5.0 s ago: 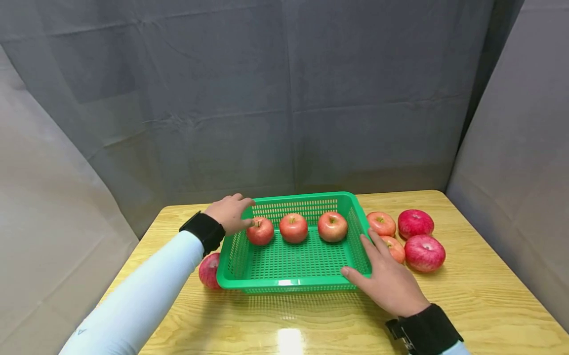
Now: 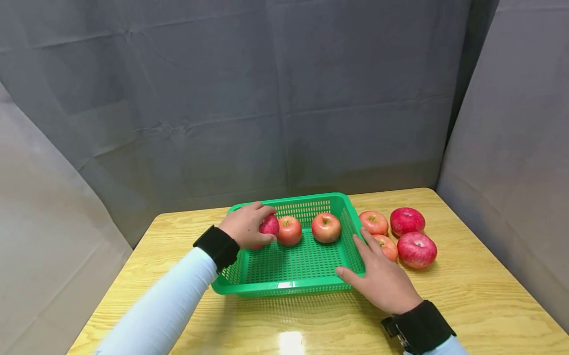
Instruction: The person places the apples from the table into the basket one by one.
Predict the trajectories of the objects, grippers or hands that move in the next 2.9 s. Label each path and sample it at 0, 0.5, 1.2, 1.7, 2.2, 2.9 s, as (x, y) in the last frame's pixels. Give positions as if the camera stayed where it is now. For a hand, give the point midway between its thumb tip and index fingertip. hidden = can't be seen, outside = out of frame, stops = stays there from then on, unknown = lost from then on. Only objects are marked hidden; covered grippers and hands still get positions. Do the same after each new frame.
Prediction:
dark red streaked apple: (267, 227) (276, 237) (274, 245) (274, 250) stops
left hand: (284, 225) (293, 235) (291, 247) (290, 249) (281, 237) (244, 247)

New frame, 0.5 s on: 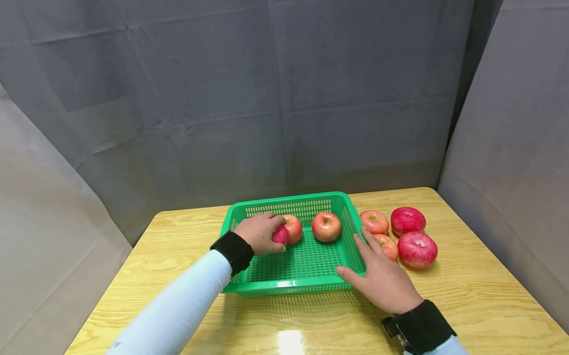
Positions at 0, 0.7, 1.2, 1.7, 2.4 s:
dark red streaked apple: (276, 236) (274, 244) (274, 249) stops
left hand: (293, 234) (291, 247) (290, 248) (281, 236) (244, 246)

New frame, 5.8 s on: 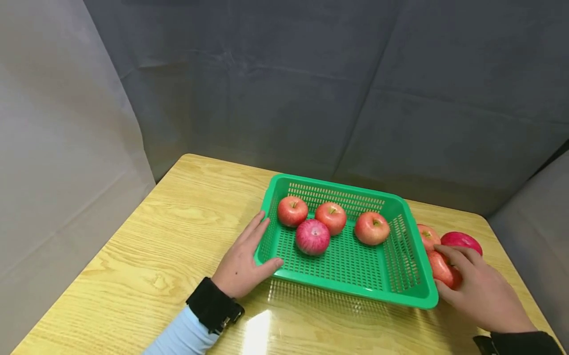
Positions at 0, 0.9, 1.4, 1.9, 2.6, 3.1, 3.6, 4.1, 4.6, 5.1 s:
red-orange apple: (444, 270) (411, 229) (370, 230) (352, 239) (350, 244) stops
right hand: (433, 261) (409, 224) (371, 229) (352, 238) (350, 243) (365, 233) (401, 220) (424, 223) (425, 231) (417, 233)

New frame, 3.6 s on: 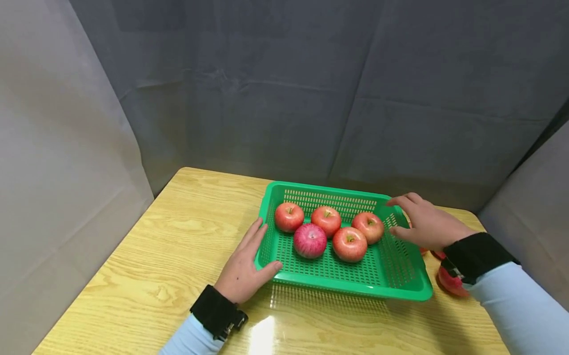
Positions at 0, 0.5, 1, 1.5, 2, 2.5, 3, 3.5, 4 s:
red-orange apple: (423, 248) (423, 248) (423, 248) (423, 248) (415, 233) (416, 234) (420, 231) (420, 219) (366, 229)
right hand: (393, 218) (415, 220) (417, 228) (410, 230) (408, 232) (408, 234) (419, 227) (418, 216) (369, 219)

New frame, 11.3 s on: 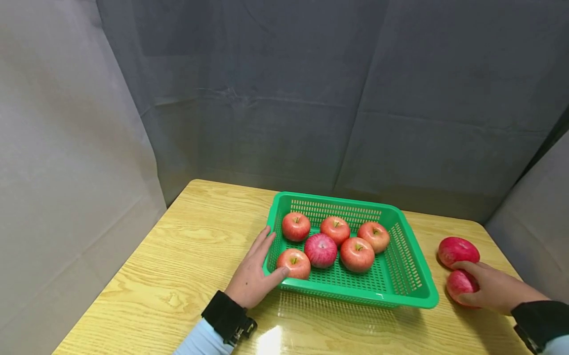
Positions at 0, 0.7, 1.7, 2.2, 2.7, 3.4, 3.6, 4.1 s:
dark red streaked apple: (466, 287) (466, 282) (444, 251) (421, 246) (390, 250) (352, 260) (346, 262) (339, 267)
right hand: (456, 280) (455, 276) (435, 247) (412, 245) (382, 249) (351, 260) (347, 261) (340, 267)

